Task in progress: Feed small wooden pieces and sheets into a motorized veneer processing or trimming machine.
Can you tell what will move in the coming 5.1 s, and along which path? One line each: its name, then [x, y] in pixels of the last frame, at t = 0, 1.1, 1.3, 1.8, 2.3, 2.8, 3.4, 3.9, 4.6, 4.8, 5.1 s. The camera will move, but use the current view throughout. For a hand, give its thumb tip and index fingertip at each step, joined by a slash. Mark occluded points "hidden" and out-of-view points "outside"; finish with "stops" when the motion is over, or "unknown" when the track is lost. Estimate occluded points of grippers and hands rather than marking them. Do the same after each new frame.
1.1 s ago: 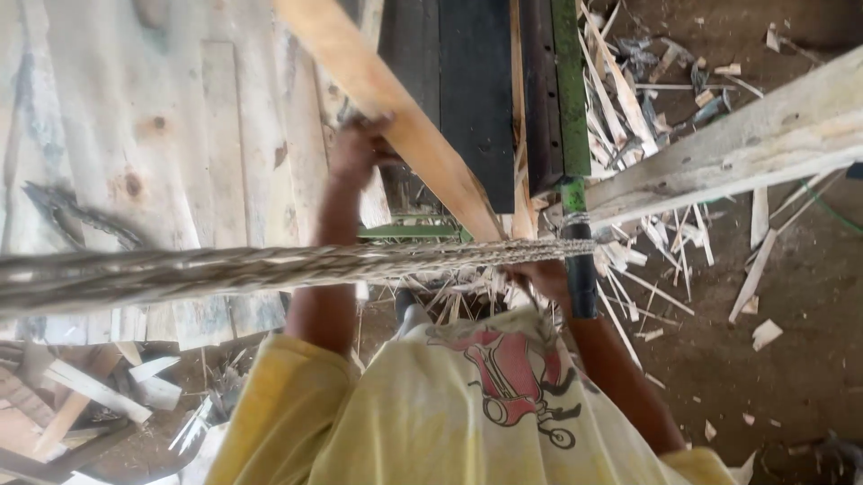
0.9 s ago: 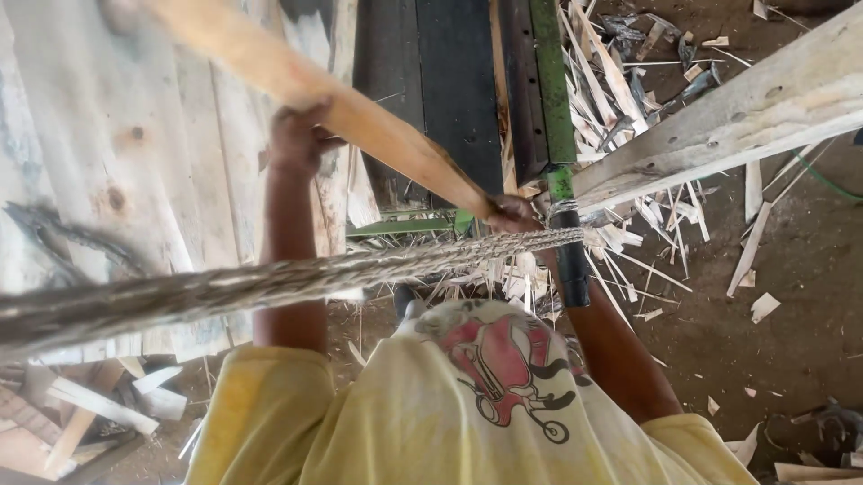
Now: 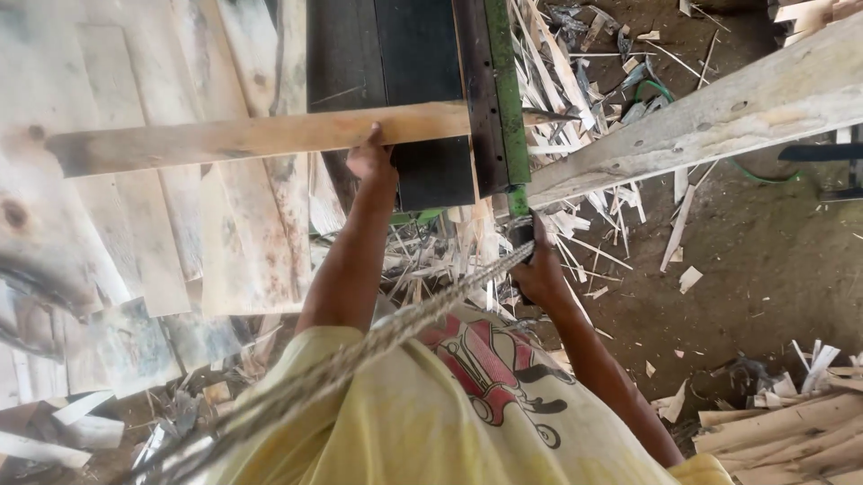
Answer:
tan wooden veneer strip: [283, 135] [324, 103] [370, 133] [287, 142] [294, 115] [298, 113] [339, 183] [46, 169] stops
mottled wooden veneer strip: hidden hidden hidden hidden hidden hidden [206, 158] [206, 158] [210, 129] [221, 139] [238, 127]
green cutter blade lever with black handle: [507, 108] [516, 108] [517, 106] [516, 109] [556, 98] [519, 109] [492, 32] [499, 36] [494, 43] [499, 53] [503, 67]
left hand: [372, 124]/[371, 129] [371, 167]/[365, 164] [329, 193]/[331, 190] [238, 136]/[237, 144] [246, 109]/[242, 112] [252, 148]/[249, 146] [359, 297]/[356, 279] [108, 247]/[14, 252] [283, 228]/[222, 214] [258, 222]/[245, 207] [265, 230]/[268, 208]
right hand: [514, 266]/[537, 209] [513, 271]/[526, 241] [516, 270]/[523, 238] [522, 263]/[532, 218] [555, 249]/[559, 219] [526, 261]/[537, 242] [513, 238]/[526, 222] [512, 236]/[528, 217] [507, 243]/[523, 232] [507, 244]/[520, 232] [517, 250]/[531, 236]

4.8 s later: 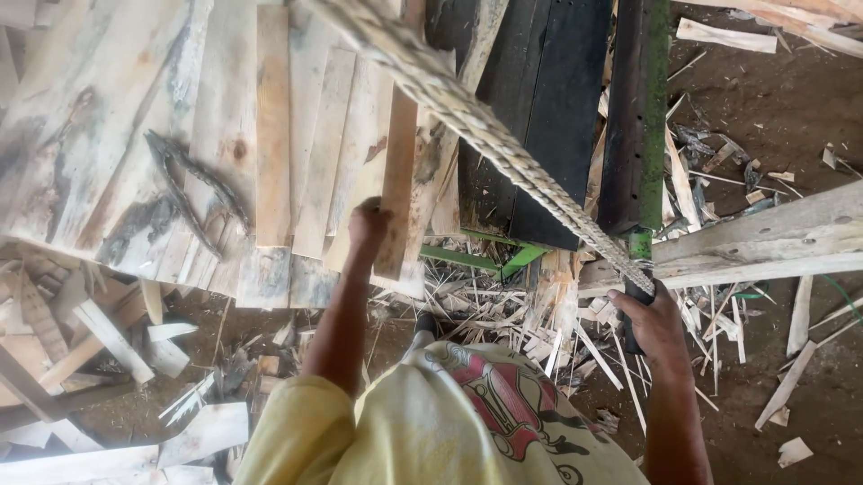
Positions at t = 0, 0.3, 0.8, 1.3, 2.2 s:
mottled wooden veneer strip: [402, 141] [440, 128] [564, 156] [598, 126] [594, 130]
green cutter blade lever with black handle: [651, 135] [650, 147] [669, 187] [677, 159] [643, 161]
left hand: [391, 216]/[384, 202] [411, 216]/[418, 201] [537, 216]/[526, 198] [564, 237]/[555, 194] [566, 224]/[561, 184]
right hand: [613, 295]/[625, 292] [619, 306]/[632, 300] [627, 316]/[639, 300] [628, 311]/[643, 290] [604, 321]/[628, 294]

